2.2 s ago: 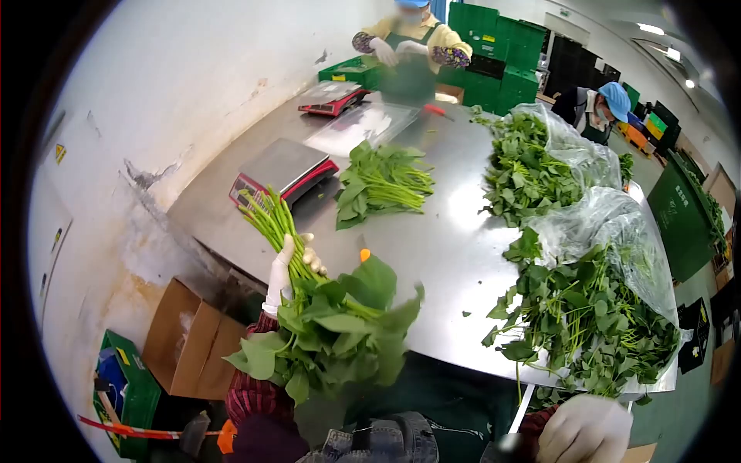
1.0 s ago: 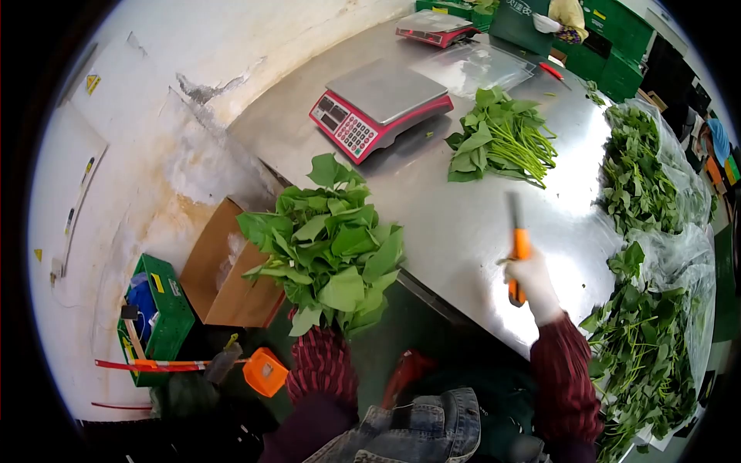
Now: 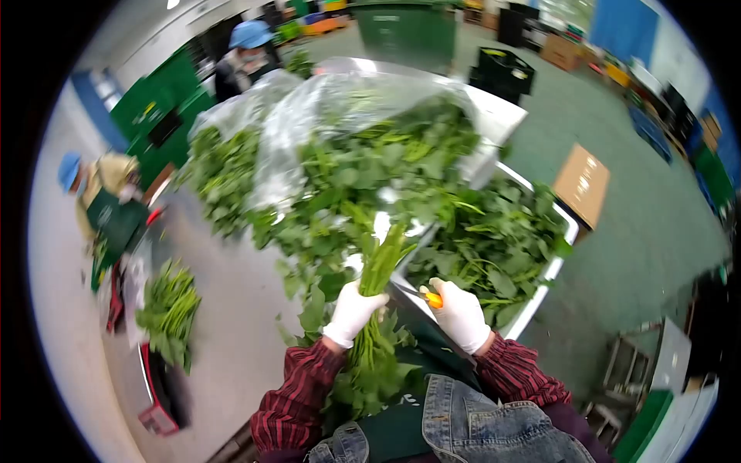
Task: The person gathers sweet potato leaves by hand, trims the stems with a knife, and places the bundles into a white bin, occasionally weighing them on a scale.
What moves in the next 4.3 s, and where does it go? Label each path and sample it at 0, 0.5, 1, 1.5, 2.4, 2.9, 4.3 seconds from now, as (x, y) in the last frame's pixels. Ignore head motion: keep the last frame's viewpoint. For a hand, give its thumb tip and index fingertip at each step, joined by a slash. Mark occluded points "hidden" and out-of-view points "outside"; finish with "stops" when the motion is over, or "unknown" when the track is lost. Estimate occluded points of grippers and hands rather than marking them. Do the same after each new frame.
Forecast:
orange utility knife: (431, 299) (480, 288) (483, 275) (470, 264) (361, 454) (398, 341) (258, 325)
thick bundle of sweet potato leaves: (370, 330) (427, 328) (426, 330) (414, 325) (199, 366) (191, 376) (165, 306)
left hand: (386, 297)/(383, 294) (450, 291)/(446, 288) (448, 283)/(443, 279) (423, 284)/(423, 278) (212, 367)/(220, 364) (208, 372)/(214, 369) (189, 281)/(176, 256)
right hand: (426, 297)/(433, 286) (472, 291)/(478, 296) (474, 284)/(481, 287) (456, 263)/(463, 260) outside (528, 253)/(516, 299) (276, 341)/(271, 319)

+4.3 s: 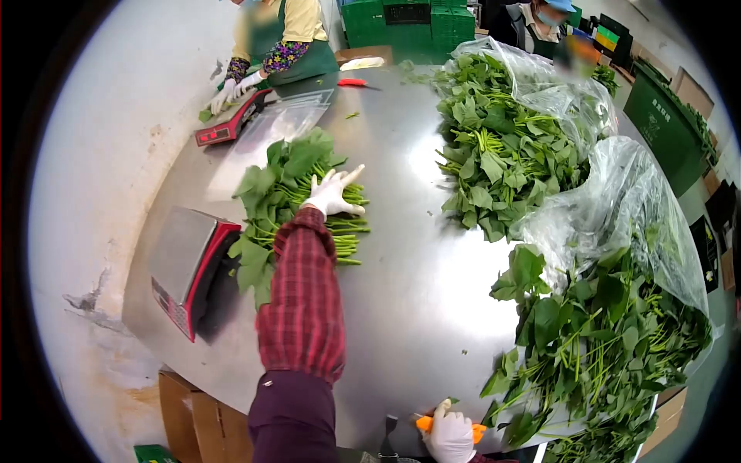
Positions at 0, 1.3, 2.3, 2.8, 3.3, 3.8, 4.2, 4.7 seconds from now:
orange utility knife: (446, 427) (408, 399) stops
small bunch of sweet potato leaves: hidden hidden hidden hidden hidden (672, 368) (597, 350) (628, 339)
heap of loose leaf scraps: (567, 347) (567, 347) (588, 340) (606, 400) (598, 453) (613, 443) stops
left hand: (357, 221)/(363, 171) (384, 429)/(379, 414) (564, 395)/(593, 361) (567, 432)/(587, 427) outside (613, 451)/(631, 446) (550, 414)/(570, 397) (572, 416)/(574, 406)
right hand: (428, 421)/(447, 400) (493, 455)/(504, 448) (592, 373)/(598, 378) (614, 456)/(623, 449) unknown

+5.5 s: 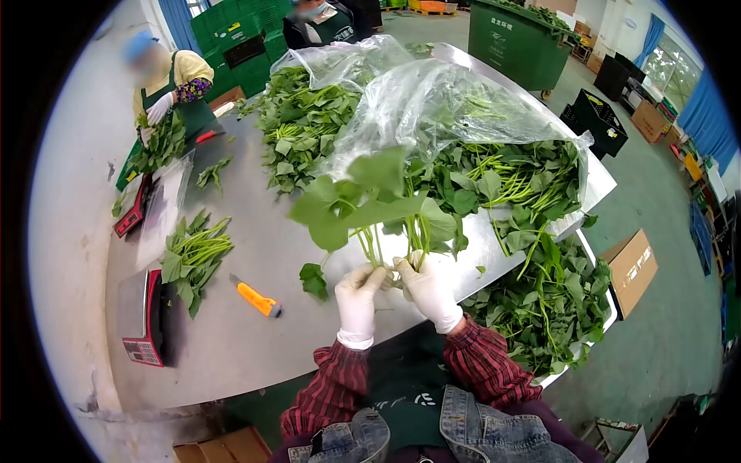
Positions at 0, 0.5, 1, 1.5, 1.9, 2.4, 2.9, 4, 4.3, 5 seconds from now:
small bunch of sweet potato leaves: (370, 214) (296, 221) (383, 240) (281, 273) (293, 268) (349, 267) (359, 245) (355, 241) (376, 248) (366, 247)
left hand: (384, 271)/(387, 270) (325, 254)/(331, 251) (376, 285)/(383, 279) (301, 273)/(310, 273) (331, 277)/(339, 281) (396, 276)/(392, 271) (391, 290)/(401, 283) (387, 306)/(395, 300) (400, 321)/(408, 312) (376, 298)/(392, 302)
right hand: (395, 263)/(397, 274) (550, 269)/(547, 279) (407, 328)/(408, 314) (468, 262)/(475, 264) (421, 241)/(431, 250) (407, 303)/(413, 304) (412, 277)/(413, 278) (481, 251)/(475, 254) (413, 223)/(419, 234) (482, 212)/(475, 226)

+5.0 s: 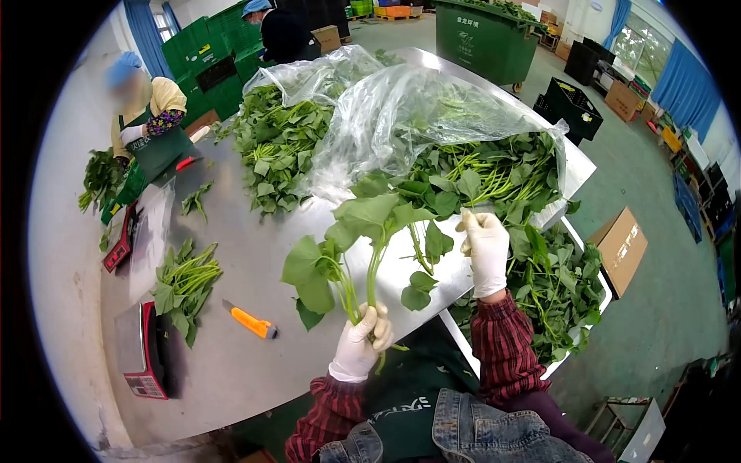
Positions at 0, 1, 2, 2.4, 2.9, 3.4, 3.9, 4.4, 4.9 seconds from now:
small bunch of sweet potato leaves: (353, 260) (293, 276) (347, 239) (292, 261) (271, 251) (279, 262) (280, 301) (277, 245) (227, 426)
left hand: (369, 309)/(385, 312) (341, 284)/(342, 276) (387, 283)/(387, 278) (344, 266)/(350, 264) (320, 266)/(324, 249) (313, 298)/(339, 304) (325, 348)/(331, 337) (320, 379)/(324, 362) (235, 392)/(236, 388)
right hand: (464, 213)/(459, 227) (450, 245)/(438, 263) (382, 263)/(382, 276) (454, 300)/(437, 312) (546, 276)/(557, 284) (355, 336)/(366, 323) (360, 341)/(367, 335) (378, 319)/(379, 313) (240, 326)/(258, 310)

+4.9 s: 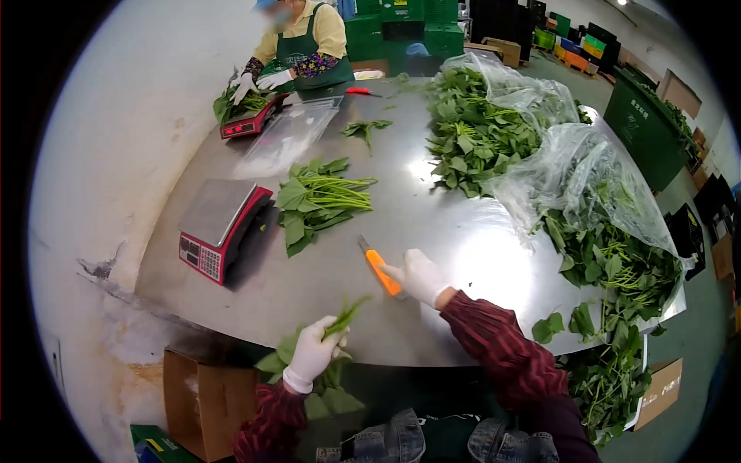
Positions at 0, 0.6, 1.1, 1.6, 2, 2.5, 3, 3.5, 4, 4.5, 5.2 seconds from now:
orange utility knife: (381, 270) (491, 300) (565, 308) (472, 336) (585, 317) (579, 398) (628, 413) (645, 294) (658, 339) (635, 295) (624, 313)
small bunch of sweet potato leaves: (315, 365) (410, 331) (423, 287) (334, 188) (325, 193) stops
large bunch of untrimmed sweet potato vines: (614, 264) (614, 264) (614, 264) (614, 264) (614, 264) (614, 264) (614, 264) (623, 271) (644, 297) (560, 235) (560, 235)
short leafy sprigs: hidden hidden hidden hidden hidden hidden hidden hidden (496, 333) (496, 333) (472, 319)
left hand: (346, 334)/(349, 330) (440, 288)/(438, 296) (480, 272)/(481, 272) (341, 211)/(356, 180) (436, 265)/(457, 246) (601, 354)/(621, 331) (629, 317)/(635, 308) (631, 287)/(638, 265) (634, 334)/(643, 305) (544, 280)/(540, 248) (493, 334)/(510, 327)
right hand: (383, 273)/(406, 268) (483, 303)/(501, 304) (558, 311)/(568, 323) (481, 342)/(492, 319) (584, 329)/(584, 333) (575, 400)/(574, 403) (622, 414)/(619, 422) (637, 289)/(631, 301) (644, 332)/(640, 341) (622, 291)/(618, 303) (610, 315)/(613, 316)

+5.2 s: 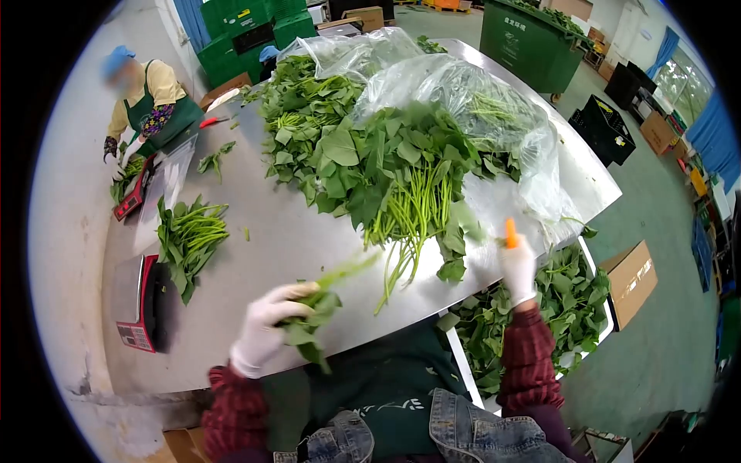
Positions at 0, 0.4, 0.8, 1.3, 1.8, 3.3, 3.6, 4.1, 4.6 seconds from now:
orange utility knife: (511, 235) (470, 242) (276, 314) (238, 297) (237, 315) stops
short leafy sprigs: (315, 307) (328, 208) (305, 227) stops
long sweet potato sprig: hidden hidden (416, 227) (500, 136) (393, 204) (416, 233) (430, 239) (385, 241) (387, 236)
left hand: (308, 321)/(315, 311) (339, 257)/(354, 238) (285, 303)/(289, 296) (258, 305)/(248, 288) (382, 266)/(395, 259) (382, 313)/(384, 304) (389, 322)/(388, 316) (360, 307)/(359, 308) (357, 307)/(354, 303)
right hand: (499, 241)/(505, 240) (457, 246)/(471, 250) (394, 276)/(408, 269) (493, 227)/(489, 239) (409, 296)/(402, 316) (421, 226)/(439, 247) (434, 233)/(443, 246) (556, 245)/(565, 248) (428, 287)/(431, 306)

